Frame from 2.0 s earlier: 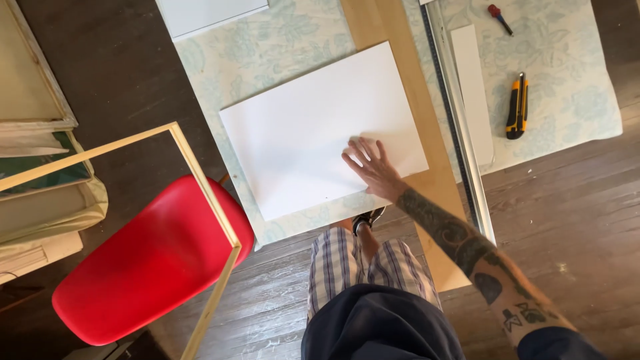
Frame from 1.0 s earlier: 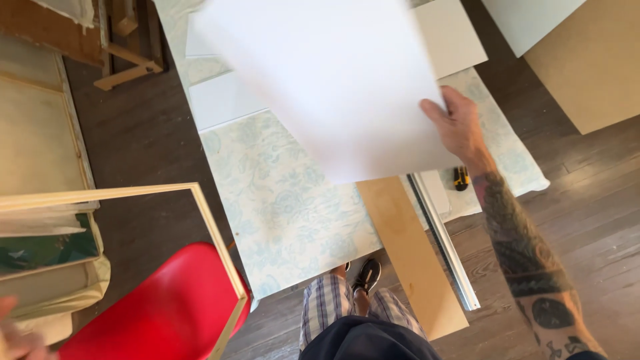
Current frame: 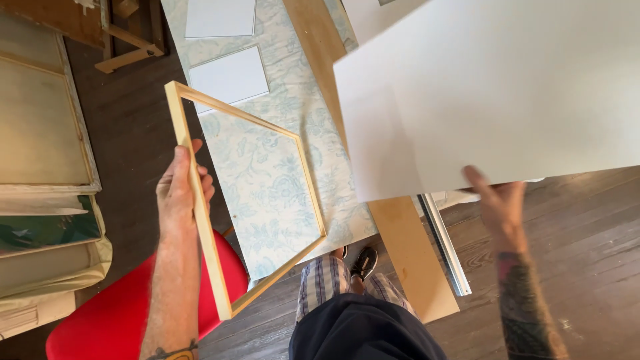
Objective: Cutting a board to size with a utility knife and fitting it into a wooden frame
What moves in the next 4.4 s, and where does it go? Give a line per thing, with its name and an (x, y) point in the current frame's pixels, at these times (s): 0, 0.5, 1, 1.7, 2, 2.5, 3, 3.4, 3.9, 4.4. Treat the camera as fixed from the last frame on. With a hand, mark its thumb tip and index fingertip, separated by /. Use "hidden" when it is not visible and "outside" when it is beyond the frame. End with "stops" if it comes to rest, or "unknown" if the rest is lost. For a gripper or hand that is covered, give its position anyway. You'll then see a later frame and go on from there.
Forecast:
white rectangular board: (490, 95) (403, 141) (377, 142) (367, 147) (356, 153) (349, 155) (279, 166) (232, 185) (229, 205) (225, 186)
light wooden frame: (255, 190) (257, 184) (253, 179) (250, 178) (248, 179) (248, 180) (239, 186) (223, 188) (228, 209) (225, 188)
left hand: (182, 146)/(201, 144) (189, 127)/(203, 126) (188, 127)/(201, 129) (194, 128)/(197, 126) (193, 132)/(191, 122) (195, 134)/(188, 120) (178, 141)/(169, 135) (168, 177)/(148, 161) (139, 220)/(128, 193) (111, 215)/(124, 211)
right hand: (466, 167)/(476, 156) (379, 217)/(385, 203) (362, 225)/(371, 215) (353, 225)/(362, 215) (347, 223)/(363, 251) (340, 231)/(353, 257) (311, 255)/(304, 211) (297, 238)/(299, 215) (315, 192)/(321, 193) (328, 166)/(327, 162)

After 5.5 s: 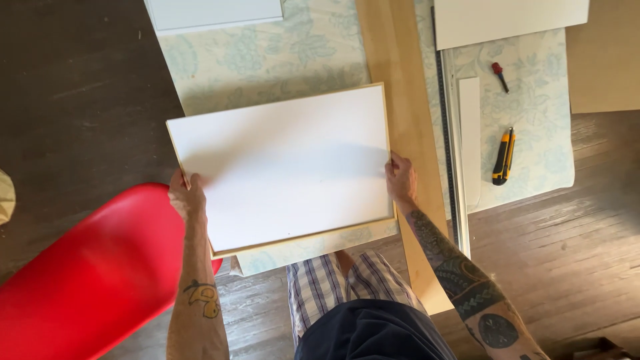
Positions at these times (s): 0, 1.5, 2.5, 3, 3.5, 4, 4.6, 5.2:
white rectangular board: (290, 168) (289, 157) (295, 163) (300, 161) (303, 164) (302, 161) (295, 164) (269, 197)
light wooden frame: (290, 170) (289, 157) (295, 164) (300, 162) (304, 165) (302, 161) (295, 165) (270, 199)
left hand: (195, 176)/(182, 168) (259, 240)/(253, 242) (214, 162)/(192, 151) (212, 161)/(198, 150) (191, 138)/(181, 122) (191, 139)/(188, 115) (167, 123)/(174, 120) (149, 146)/(150, 126)
right hand: (386, 164)/(389, 153) (269, 115)/(249, 98) (395, 142)/(405, 126) (394, 140)/(395, 123) (396, 139)/(395, 119) (395, 135)/(392, 121) (398, 136)/(398, 116) (316, 119)/(311, 90)

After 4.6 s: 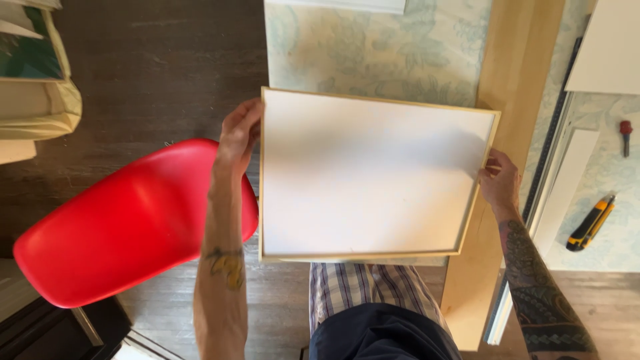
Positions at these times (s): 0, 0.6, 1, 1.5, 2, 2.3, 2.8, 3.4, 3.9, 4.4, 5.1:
white rectangular board: (370, 175) (362, 227) (419, 282) outside outside outside outside outside outside outside outside
light wooden frame: (370, 176) (362, 230) (396, 263) (425, 283) (439, 295) (440, 289) (448, 269) (458, 284) (463, 291) (456, 279) (432, 278)
left hand: (262, 106)/(267, 102) (264, 149)/(265, 123) (316, 151)/(317, 113) (371, 171)/(373, 123) (400, 218)/(399, 184) (414, 222)/(407, 163) (429, 210)/(397, 131) (454, 227)/(425, 146) (469, 237)/(434, 149) (457, 225)/(402, 144) (366, 267)/(330, 188)
right hand: (483, 171)/(490, 150) (421, 147)/(430, 116) (377, 289)/(331, 314) (514, 306)/(518, 341) outside outside outside outside outside outside outside

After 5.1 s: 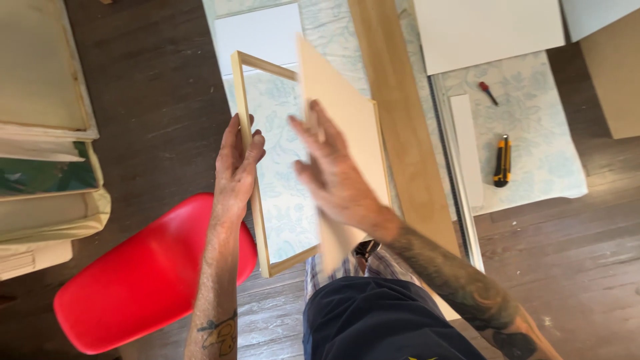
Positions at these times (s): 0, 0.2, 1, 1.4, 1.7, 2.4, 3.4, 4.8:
white rectangular board: (342, 155) (302, 161) (297, 172) (304, 162) (308, 160) (310, 159) (304, 156) (305, 157)
light wooden frame: (315, 160) (303, 162) (297, 172) (304, 162) (308, 160) (310, 159) (304, 156) (305, 158)
left hand: (256, 140)/(239, 117) (244, 136)/(224, 120) (219, 174)/(213, 162) (231, 182)/(222, 172) (244, 187)/(231, 183) (254, 207)/(241, 203) (255, 189)/(235, 165) (232, 179)/(239, 184)
right hand: (294, 166)/(290, 119) (268, 196)/(257, 162) (380, 187)/(393, 171) (387, 174)/(392, 158) (392, 171)/(395, 156) (391, 165)/(393, 147) (379, 173)/(372, 136) (376, 167)/(384, 146)

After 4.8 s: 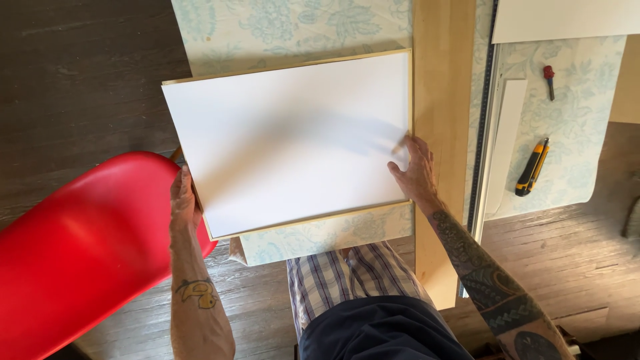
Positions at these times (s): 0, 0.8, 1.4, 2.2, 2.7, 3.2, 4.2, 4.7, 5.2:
left hand: (187, 166)/(197, 170) (191, 179)/(200, 181) (208, 223)/(217, 219) (224, 226)/(214, 220) (218, 217)/(199, 213) (220, 220)/(208, 216) (202, 243)/(221, 218) (207, 248)/(226, 222) (194, 254)/(221, 224)
right hand: (390, 165)/(403, 137) (393, 166)/(409, 140) (388, 165)/(400, 136) (392, 169)/(404, 139) (407, 173)/(412, 148) (398, 203)/(399, 185) (425, 189)/(412, 186) (423, 197)/(423, 179) (429, 197)/(434, 177)

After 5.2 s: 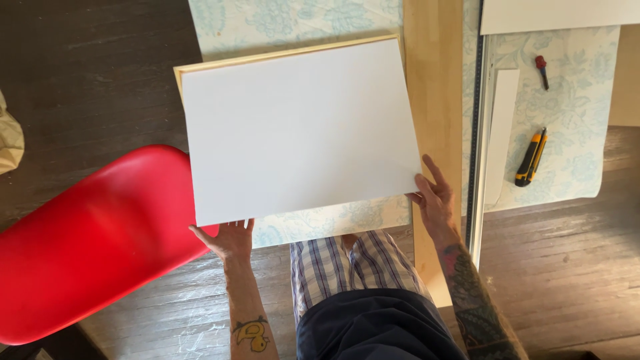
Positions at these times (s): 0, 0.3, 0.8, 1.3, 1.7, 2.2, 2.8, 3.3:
white rectangular board: (300, 130) (314, 153) (333, 183) (320, 149) (302, 132) (301, 120) (303, 123) (307, 126)
left hand: (192, 226)/(220, 204) (200, 220)/(167, 206) (206, 216)/(191, 203) (226, 178)/(220, 185) (223, 167)/(198, 165) (220, 163)/(196, 156) (210, 169)/(201, 161) (215, 178)/(206, 167)
right hand: (421, 180)/(427, 161) (453, 194)/(457, 171) (560, 152)/(543, 147) (403, 163)/(425, 145) (382, 133)/(401, 113) (376, 122)/(399, 93) (376, 126)/(401, 95) (382, 129)/(408, 101)

